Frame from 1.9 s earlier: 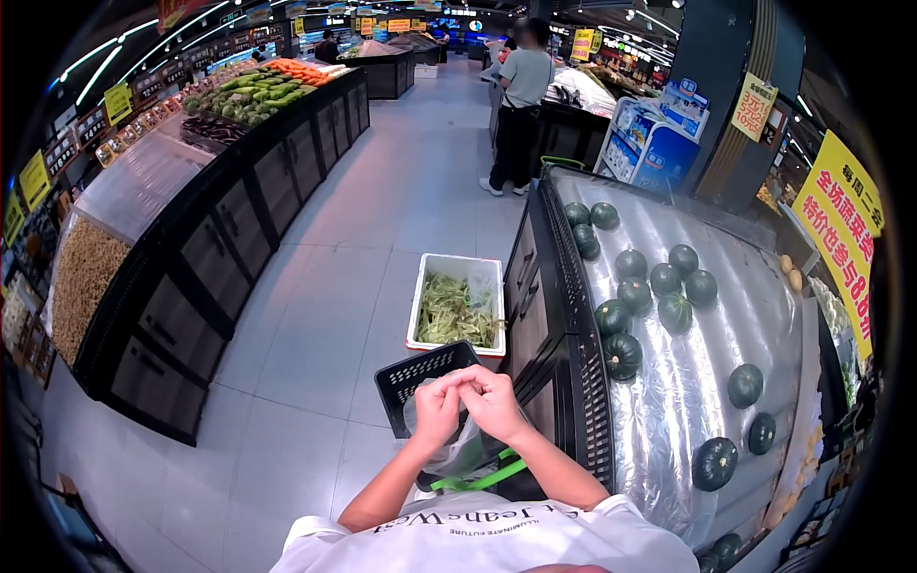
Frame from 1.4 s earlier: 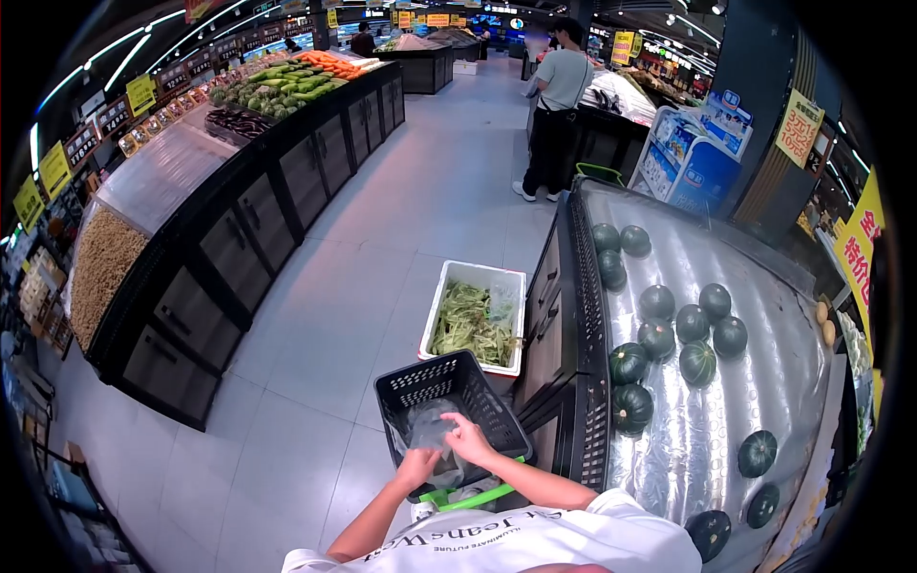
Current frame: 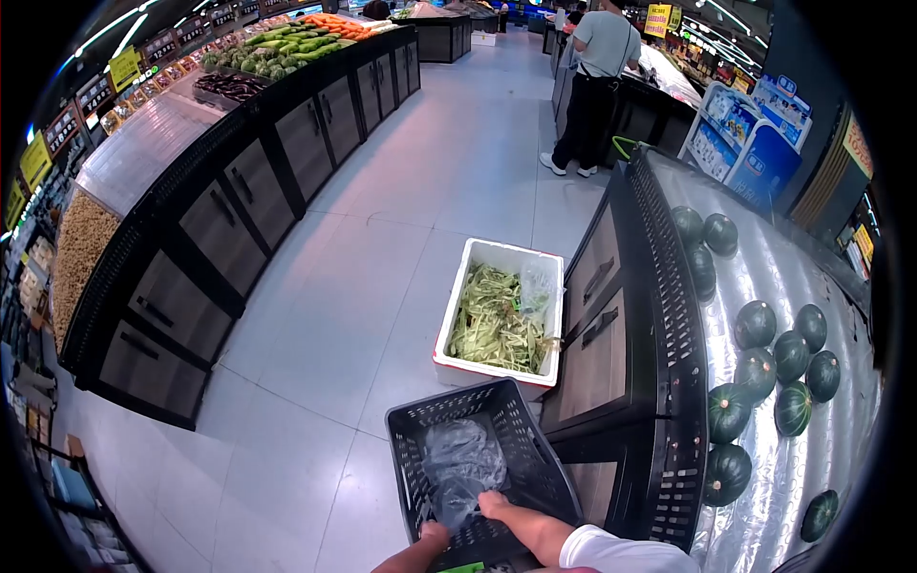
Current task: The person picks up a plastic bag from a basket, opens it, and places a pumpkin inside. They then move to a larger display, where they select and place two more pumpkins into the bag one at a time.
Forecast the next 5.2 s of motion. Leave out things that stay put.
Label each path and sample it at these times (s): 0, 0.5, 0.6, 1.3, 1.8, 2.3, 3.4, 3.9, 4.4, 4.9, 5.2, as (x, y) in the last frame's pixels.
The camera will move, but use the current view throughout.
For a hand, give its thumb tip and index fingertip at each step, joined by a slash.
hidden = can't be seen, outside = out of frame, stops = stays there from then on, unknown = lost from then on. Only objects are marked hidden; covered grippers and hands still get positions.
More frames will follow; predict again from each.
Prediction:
clear plastic bag of green pumpkins: (461, 468) (459, 460) (457, 464) (456, 483) (456, 483) (444, 475) (343, 457) (314, 462) (298, 479) (290, 489) (293, 507)
black shopping basket with green handle: (477, 473) (477, 473) (477, 473) (477, 473) (475, 495) (453, 477) (319, 443) (275, 449) (248, 470) (238, 484) (240, 511)
left hand: (443, 538)/(439, 535) (438, 537)/(435, 537) (439, 539)/(436, 540) (470, 567)/(465, 549) outside (558, 554)/(545, 531) (409, 430)/(385, 424) (342, 405)/(327, 403) (276, 387)/(268, 395) (231, 393)/(225, 410) (211, 421)/(206, 442)
right hand: (481, 505)/(482, 504) (471, 506)/(471, 507) (462, 519)/(464, 518) (518, 531)/(525, 533) outside/(537, 566) (537, 518)/(543, 511) (374, 402)/(380, 392) (315, 392)/(313, 382) (252, 392)/(249, 389) (206, 409)/(207, 402) (193, 441)/(194, 435)

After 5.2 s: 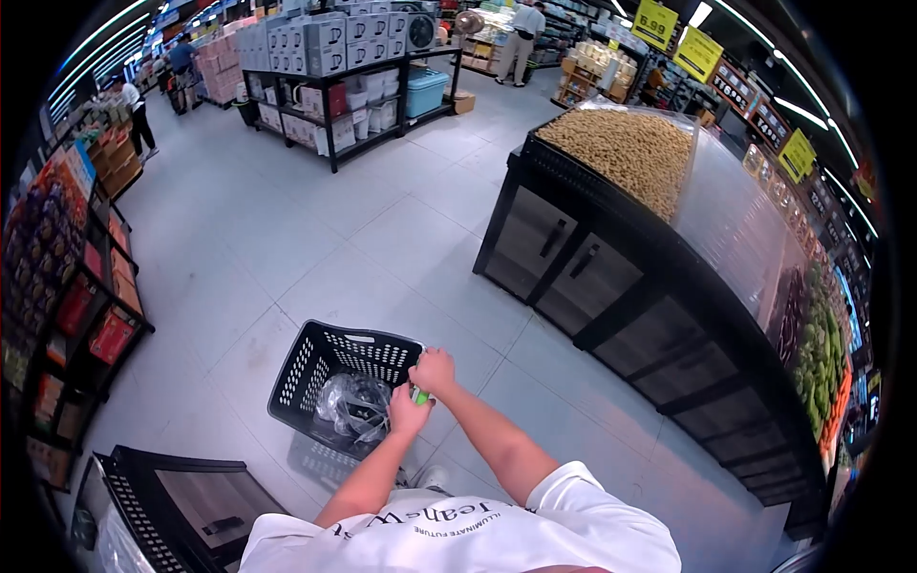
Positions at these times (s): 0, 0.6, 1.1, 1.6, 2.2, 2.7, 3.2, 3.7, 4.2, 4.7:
clear plastic bag of green pumpkins: (355, 407) (305, 406) (263, 409) (211, 402) (171, 396) (153, 413) (138, 430) (122, 450) (109, 476) (103, 504)
black shopping basket with green handle: (347, 387) (276, 381) (223, 384) (165, 374) (125, 369) (104, 387) (88, 414) (75, 436) (65, 460) (65, 493)
left hand: (431, 400)/(413, 384) (356, 362)/(341, 359) (288, 367)/(272, 364) (205, 365)/(192, 360) (159, 356)/(148, 357) (128, 354)/(118, 358) (105, 370)/(99, 376) (85, 397)/(79, 405) (69, 431)/(68, 441) (67, 465)/(66, 475)
right hand: (416, 370)/(425, 366) (332, 340)/(339, 331) (267, 346)/(278, 332) (195, 358)/(208, 348) (151, 358)/(160, 354) (119, 359)/(127, 353) (98, 376)/(103, 373) (80, 405)/(85, 400) (70, 442)/(74, 437) (66, 473)/(69, 467)

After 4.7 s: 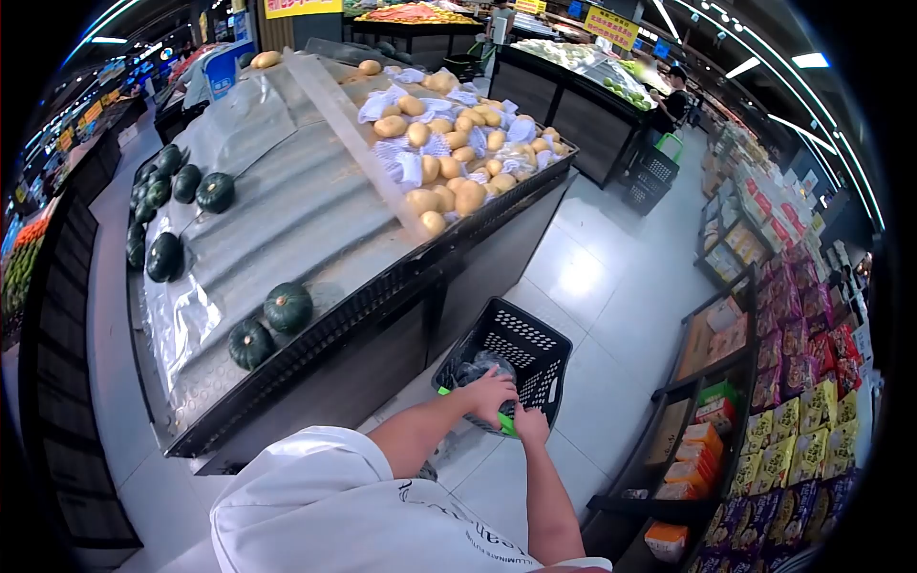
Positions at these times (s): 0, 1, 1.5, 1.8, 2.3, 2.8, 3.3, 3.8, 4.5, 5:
clear plastic bag of green pumpkins: (486, 372) (584, 279) (597, 254) (600, 245) (598, 216) (600, 199) (608, 186) (603, 175) (585, 162) (569, 155)
black shopping basket with green handle: (506, 361) (590, 267) (602, 246) (605, 235) (604, 210) (607, 195) (613, 182) (606, 169) (586, 153) (570, 144)
left hand: (493, 428)/(515, 401) (556, 299)/(570, 289) (582, 272)/(590, 259) (582, 258)/(590, 249) (597, 236)/(602, 230) (604, 217)/(607, 212) (616, 204)/(615, 198) (622, 191)/(617, 185) (616, 172)/(609, 167) (605, 159)/(599, 155)
right hand: (518, 403)/(523, 416) (572, 285)/(570, 300) (584, 267)/(585, 282) (587, 254)/(586, 268) (604, 231)/(603, 240) (610, 213)/(610, 222) (619, 198)/(620, 205) (619, 185)/(620, 191) (612, 165)/(612, 168) (601, 157)/(601, 160)

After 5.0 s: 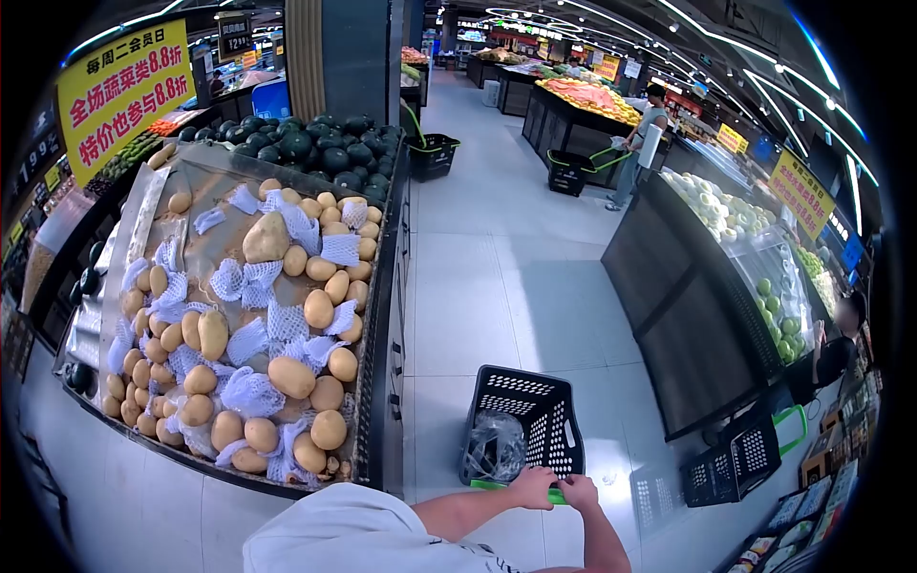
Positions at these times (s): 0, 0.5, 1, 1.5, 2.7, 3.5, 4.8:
clear plastic bag of green pumpkins: (494, 446) (499, 416) (516, 379) (531, 363) (519, 341) (495, 310) (480, 260)
black shopping basket with green handle: (521, 425) (525, 393) (545, 351) (560, 335) (544, 307) (514, 271) (492, 221)
left hand: (547, 502)/(551, 485) (558, 464)/(563, 437) (559, 411)/(560, 386) (559, 391)/(557, 367) (559, 365)/(554, 346) (551, 310)/(545, 289) (504, 255)/(506, 243)
right hand: (561, 485)/(565, 485) (564, 445)/(569, 447) (563, 387)/(566, 393) (562, 369)/(564, 377) (559, 340)/(563, 348) (545, 294)/(549, 301) (504, 244)/(509, 259)

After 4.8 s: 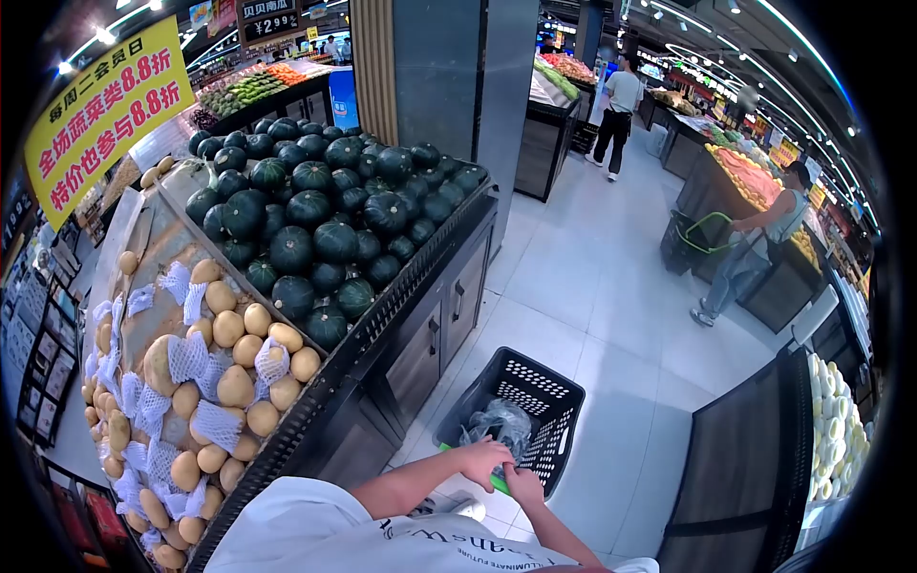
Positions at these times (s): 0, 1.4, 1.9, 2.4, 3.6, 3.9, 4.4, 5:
clear plastic bag of green pumpkins: (497, 428) (506, 401) (494, 409) (499, 403) (490, 427) (487, 434) (490, 429) (475, 410)
black shopping basket with green handle: (514, 417) (529, 381) (518, 399) (519, 401) (501, 428) stops
left hand: (486, 491)/(512, 464) (563, 467)/(575, 440) (491, 433)/(485, 426) (473, 425)/(464, 422) (490, 455)/(480, 457) (487, 460)/(480, 463) (489, 459)/(490, 462) (468, 439)/(469, 445)
right hand: (508, 464)/(510, 476) (583, 446)/(587, 438) (618, 438)/(620, 416) (626, 436)/(630, 412) (495, 446)/(511, 439) (501, 446)/(506, 445) (517, 445)/(518, 445) (511, 430)/(507, 437)

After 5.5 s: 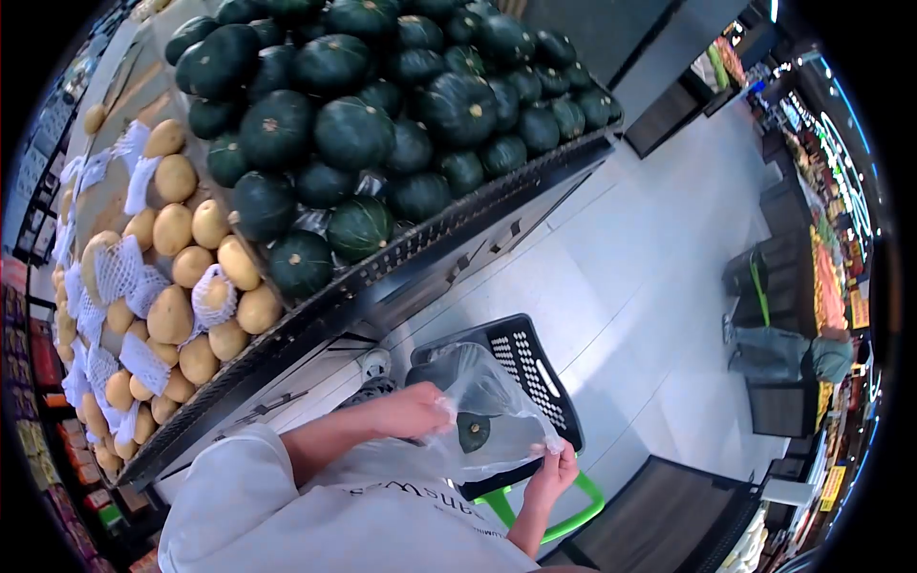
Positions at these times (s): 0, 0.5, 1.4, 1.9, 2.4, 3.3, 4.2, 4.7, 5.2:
clear plastic bag of green pumpkins: (476, 418) (377, 421) (110, 339) (228, 267) (646, 192) (690, 140) (638, 52) (612, 77) (626, 37)
left hand: (447, 423)/(439, 435) (181, 416)/(207, 376) (47, 342)/(46, 337) (106, 247)/(99, 257) (615, 97)/(640, 99) (686, 70)/(695, 77) (624, 13)/(630, 17) outside (638, 46)/(633, 44)
right hand: (552, 442)/(546, 438) (620, 437)/(595, 421) (81, 202)/(100, 218) (486, 114)/(452, 157) (755, 219)/(742, 209) (751, 152)/(741, 145) (685, 31)/(681, 33) (643, 17)/(650, 30) (667, 32)/(660, 24)

